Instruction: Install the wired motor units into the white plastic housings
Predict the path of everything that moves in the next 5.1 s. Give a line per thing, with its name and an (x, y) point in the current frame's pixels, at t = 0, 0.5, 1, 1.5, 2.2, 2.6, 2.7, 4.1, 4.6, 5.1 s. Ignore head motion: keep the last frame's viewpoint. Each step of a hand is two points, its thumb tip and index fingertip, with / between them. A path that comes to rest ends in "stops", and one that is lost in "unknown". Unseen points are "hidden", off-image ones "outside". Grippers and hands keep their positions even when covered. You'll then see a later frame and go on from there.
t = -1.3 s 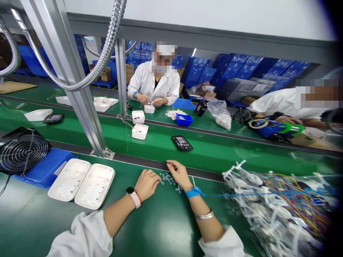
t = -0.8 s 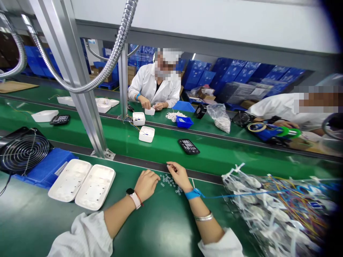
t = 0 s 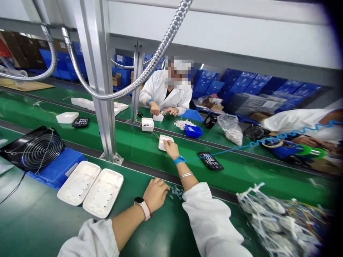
white plastic housing with wiring: (166, 143) (172, 134) (175, 133) stops
right hand: (164, 141)/(163, 144) (172, 131)/(173, 135) (172, 135)/(175, 133) (182, 152)/(183, 149) (190, 170)/(189, 169) (190, 170)/(189, 169) (190, 171)/(188, 170) (179, 148)/(177, 145) (162, 128)/(163, 126) unknown

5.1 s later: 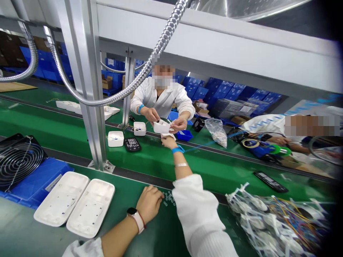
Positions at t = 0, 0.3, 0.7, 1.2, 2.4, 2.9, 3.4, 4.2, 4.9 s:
white plastic housing with wiring: (168, 136) (168, 136) (168, 136) (168, 136) (168, 136) (168, 136) (162, 135) (153, 134) (154, 132)
white plastic housing with wiring: (116, 138) (116, 138) (116, 138) (116, 138) (116, 138) (116, 138) (116, 138) (116, 138) (158, 141)
left hand: (159, 199)/(164, 200) (160, 198)/(163, 196) (158, 195)/(160, 193) (154, 207)/(157, 204) stops

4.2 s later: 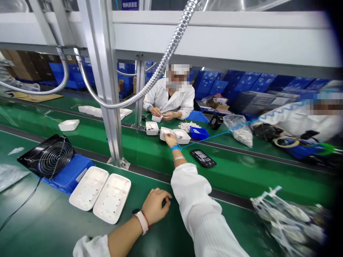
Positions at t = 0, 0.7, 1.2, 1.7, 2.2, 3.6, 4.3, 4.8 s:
left hand: (168, 202)/(173, 200) (169, 204)/(171, 200) (168, 203)/(172, 200) (169, 202)/(173, 200) (171, 203)/(175, 201) (125, 198)/(129, 187) stops
right hand: (164, 133)/(164, 136) (166, 138)/(166, 135) (166, 140)/(167, 142) unknown

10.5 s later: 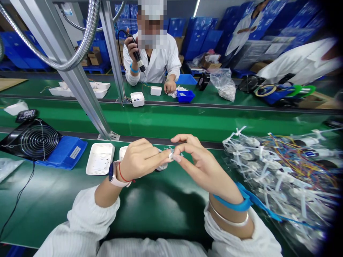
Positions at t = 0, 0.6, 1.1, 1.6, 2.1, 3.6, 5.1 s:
wired motor unit with tubing: (162, 164) (165, 170) (166, 170) (165, 169) (160, 175) (148, 134) (134, 153)
left hand: (168, 157)/(170, 153) (169, 164)/(173, 162) (169, 164)/(175, 161) (167, 161)/(173, 157) (169, 162)/(166, 158) (154, 121)/(150, 119) (128, 152)/(130, 148)
right hand: (175, 155)/(174, 158) (173, 162)/(175, 165) (174, 161)/(175, 165) (172, 158)/(172, 161) (169, 157)/(170, 162) (140, 145)/(157, 135) unknown

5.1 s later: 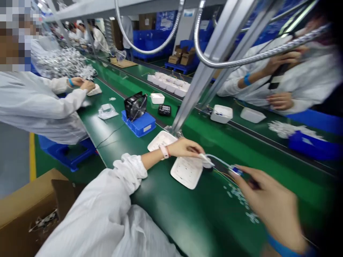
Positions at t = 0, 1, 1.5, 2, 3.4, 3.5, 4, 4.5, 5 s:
white plastic housing shell: (187, 171) (187, 171) (187, 171) (187, 171) (190, 167) (190, 166) (192, 164) (194, 167) (194, 168)
wired motor unit with tubing: (207, 163) (176, 182) (178, 179) (179, 183) (179, 186) (178, 186) (180, 182) (188, 188) (187, 191)
left hand: (202, 159)/(204, 156) (179, 167)/(179, 166) (184, 165)/(182, 163) (183, 168)/(182, 166) (182, 170)/(181, 168) (181, 169)/(180, 167) (181, 167)/(182, 166) (184, 170)/(184, 169) (182, 170)/(183, 170)

